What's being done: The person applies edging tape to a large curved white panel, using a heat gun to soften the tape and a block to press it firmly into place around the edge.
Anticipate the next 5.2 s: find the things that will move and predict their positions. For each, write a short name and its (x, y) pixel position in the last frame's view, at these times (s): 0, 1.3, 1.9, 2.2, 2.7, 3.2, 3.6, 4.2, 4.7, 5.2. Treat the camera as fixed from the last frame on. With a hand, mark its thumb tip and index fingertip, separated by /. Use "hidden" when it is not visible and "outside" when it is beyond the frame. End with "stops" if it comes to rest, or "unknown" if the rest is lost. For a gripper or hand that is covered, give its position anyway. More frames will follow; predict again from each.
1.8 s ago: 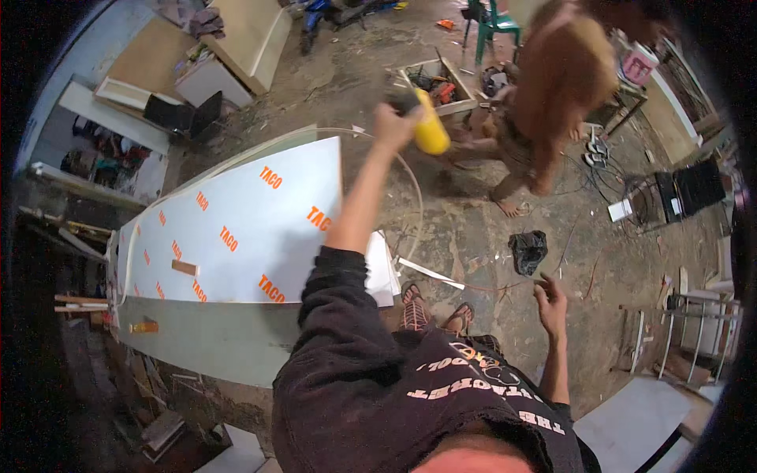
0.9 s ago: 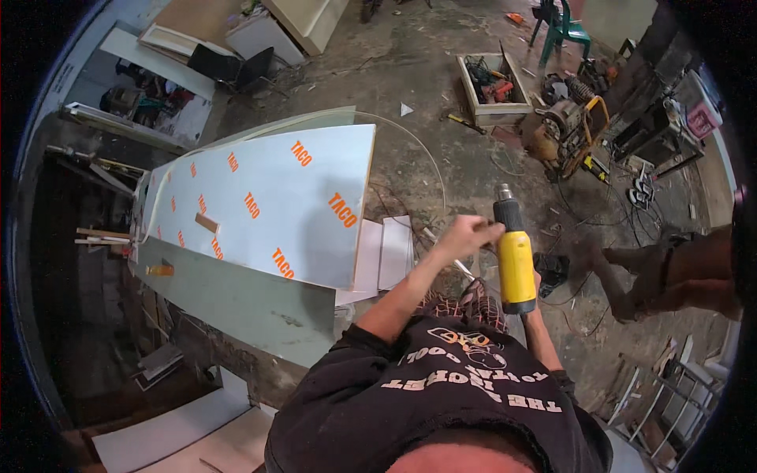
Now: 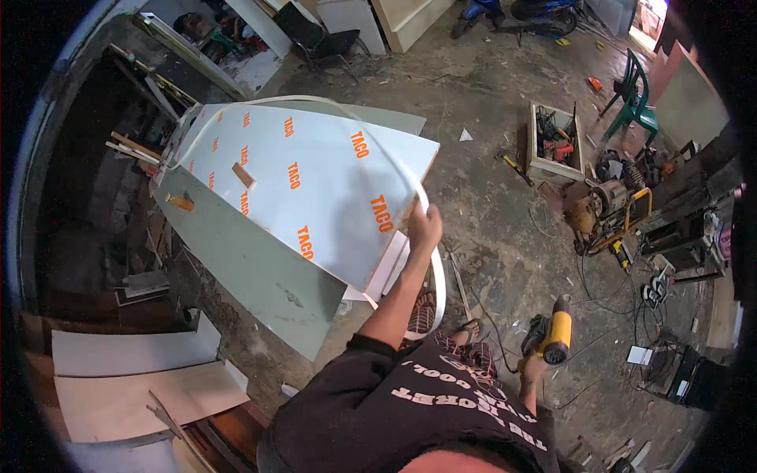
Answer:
yellow heat gun: (558, 331) (528, 257) (478, 150) (459, 131) (454, 98) (546, 150) (613, 298) (448, 339) (383, 302) (379, 300)
white edging tape strip: (373, 132) (351, 222) (354, 214) (354, 214) (354, 214) (354, 214) (475, 184) (498, 152) (482, 170) (492, 167)
large white TACO panel: (305, 180) (305, 180) (312, 177) (313, 171) (309, 163) (321, 160) (353, 146) stops
left hand: (429, 206)/(426, 200) (402, 277)/(389, 271) (350, 292)/(350, 297) (348, 296)/(347, 304) (366, 273)/(365, 274) (391, 264)/(375, 253) (443, 266)/(453, 249) (463, 231)/(460, 226) (473, 257)/(471, 247) (475, 249)/(474, 239)
right hand: (534, 345)/(534, 347) (509, 276)/(509, 280) (460, 161)/(463, 164) (445, 146)/(448, 147) (442, 113)/(444, 117) (542, 177)/(545, 183) (590, 313)/(593, 309) (449, 347)/(450, 339) (392, 311)/(396, 307) (389, 310)/(393, 305)

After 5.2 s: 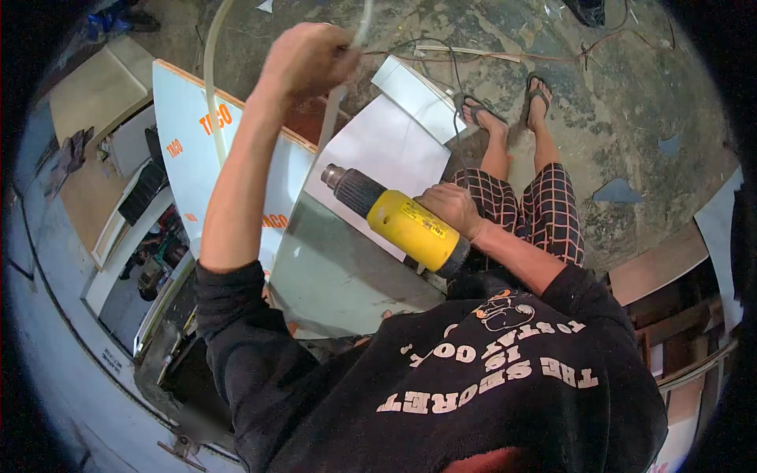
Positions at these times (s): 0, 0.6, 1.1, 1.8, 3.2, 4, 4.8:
yellow heat gun: (402, 222) (391, 224) (391, 225) (392, 224) (402, 213) (402, 214) (433, 147)
white edging tape strip: (219, 17) outside outside outside outside outside outside
left hand: (356, 52)/(339, 50) (321, 54)/(305, 57) (302, 52)/(286, 59) (317, 53)/(301, 57) (319, 58)/(297, 64) (303, 63)/(285, 70) (290, 61)/(273, 79)
right hand: (423, 212)/(418, 202) (417, 213)/(414, 205) (416, 216)/(414, 206) (417, 215)/(414, 206) (426, 209)/(425, 198) (427, 214)/(424, 201) (449, 197)/(450, 156)

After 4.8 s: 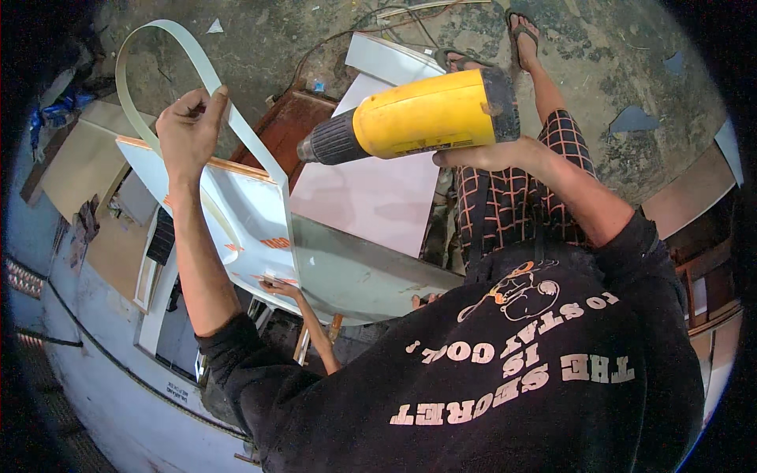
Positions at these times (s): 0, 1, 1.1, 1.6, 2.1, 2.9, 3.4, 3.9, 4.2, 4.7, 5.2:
yellow heat gun: (408, 121) (408, 132) (408, 131) (409, 132) (413, 132) (420, 134) (411, 131) (388, 118) (357, 82) (334, 45) (598, 70)
white edging tape strip: (137, 30) (138, 30) (138, 29) (137, 33) (134, 42) (129, 54) (128, 57) (127, 60) (127, 60) (124, 67) (136, 118)
left hand: (223, 90)/(215, 113) (223, 88)/(215, 110) (223, 87)/(215, 109) (219, 94)/(212, 114) (210, 103)/(206, 127) (205, 118)/(202, 141) (205, 124)/(203, 146) (206, 130)/(205, 148) (206, 133)/(202, 147) (209, 136)/(206, 153) (219, 159)/(218, 165)
right hand: (438, 171)/(432, 124) (439, 170)/(428, 149) (440, 169)/(428, 148) (442, 173)/(430, 147) (448, 177)/(435, 145) (454, 182)/(441, 142) (443, 176)/(429, 142) (423, 150)/(407, 123) (407, 119)/(411, 115) (394, 72)/(395, 67) (608, 100)/(603, 100)

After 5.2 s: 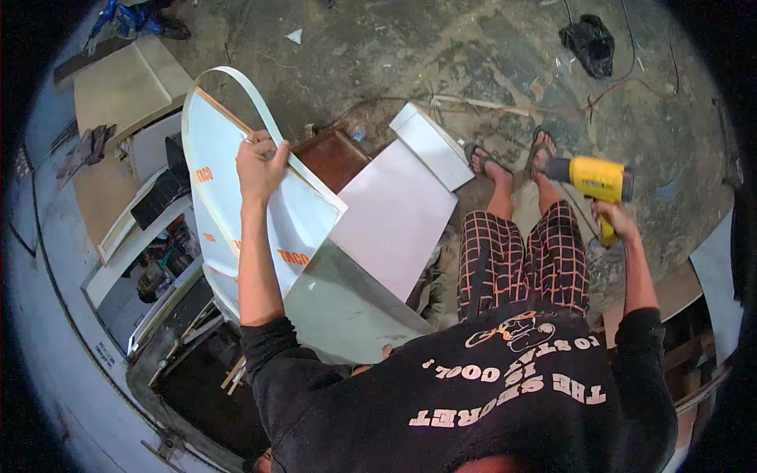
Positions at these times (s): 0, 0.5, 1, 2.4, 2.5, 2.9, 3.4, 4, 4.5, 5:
yellow heat gun: (594, 179) (592, 173) (606, 184) (332, 182) (328, 285) (350, 354) (349, 353) (339, 339) stops
white edging tape strip: (211, 71) (196, 92) (189, 93) (171, 152) (171, 152) (171, 152) (171, 152) (171, 152) (171, 152) (198, 159)
left hand: (283, 145)/(278, 151) (278, 165)/(270, 166) (284, 156)/(240, 155) (362, 290)/(363, 288) (418, 285)/(421, 283) (465, 272)/(461, 270) (353, 188)/(329, 221) (356, 211)/(360, 214) (355, 195)/(359, 206) (312, 169)/(319, 166)
right hand: (596, 203)/(592, 203) (590, 199)/(587, 200) (601, 213)/(598, 209) (445, 125)/(361, 122) (411, 217)/(335, 229) (378, 334)/(342, 348) (384, 317)/(352, 332) (238, 42)/(232, 60) (178, 73)/(179, 82) (194, 134)/(198, 126)

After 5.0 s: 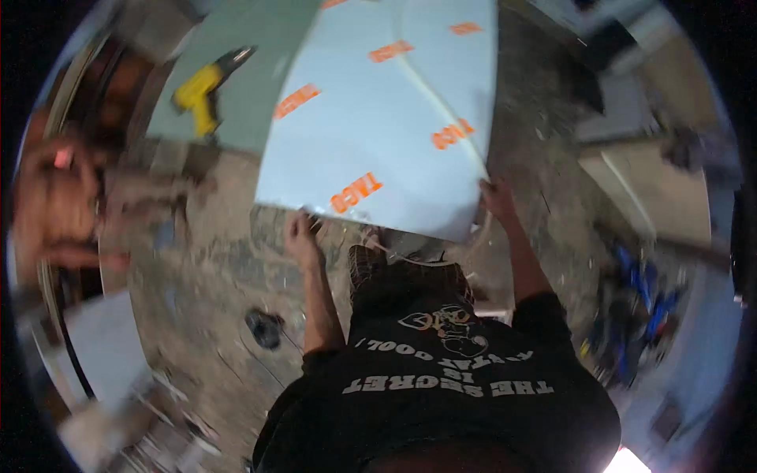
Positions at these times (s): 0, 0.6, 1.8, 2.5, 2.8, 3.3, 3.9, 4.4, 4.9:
white edging tape strip: (471, 151) (540, 140) (539, 158) (544, 153) (544, 140) (542, 120) (533, 106) (526, 92) (531, 103)
small wooden block: outside outside outside outside outside outside outside (382, 73) (246, 222)
left hand: (301, 213)/(305, 209) (347, 221)/(349, 218) (406, 230)/(407, 228) (456, 243)/(457, 246) (423, 239)/(404, 236) (368, 217)/(356, 213) (386, 5)/outside (378, 101)/(365, 95) (271, 230)/(264, 231)
right hand: (481, 181)/(484, 183) (523, 222)/(508, 216) (510, 248)/(502, 242) (512, 231)/(499, 237) (512, 218)/(502, 221) (524, 171)/(518, 169) (547, 179)/(542, 180) (552, 177)/(547, 175) (549, 166)/(545, 163)

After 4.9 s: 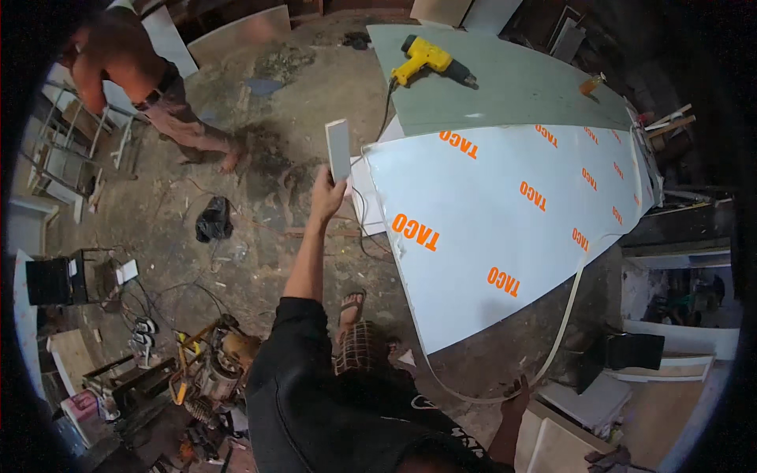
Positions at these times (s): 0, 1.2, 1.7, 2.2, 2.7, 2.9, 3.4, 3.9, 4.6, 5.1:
yellow heat gun: (431, 57) (431, 57) (431, 57) (431, 57) (431, 57) (431, 57) (431, 57) (432, 67) (346, 87) (299, 255)
white edging tape strip: (563, 325) (543, 359) (540, 352) (536, 352) (543, 351) (538, 346) (543, 290) stops
small wooden block: (338, 150) (414, 313) (350, 260) (408, 306) (293, 346) (284, 266) (225, 229) (210, 264) (221, 138) (383, 42)
left hand: (341, 177)/(336, 171) (406, 314)/(405, 306) (362, 271)/(352, 255) (399, 295)/(395, 287) (314, 341)/(315, 340) (300, 279)/(299, 278) (229, 263)/(228, 257) (220, 275)/(212, 284) (205, 117)/(196, 121) (365, 52)/(369, 48)
right hand: (525, 377)/(522, 374) (522, 360)/(518, 352) (525, 358)/(520, 352) (507, 368)/(504, 362) (511, 368)/(506, 360) (526, 379)/(525, 374) (412, 153)/(424, 142) (406, 76)/(437, 78) (316, 114)/(355, 119) (289, 234)/(291, 237)

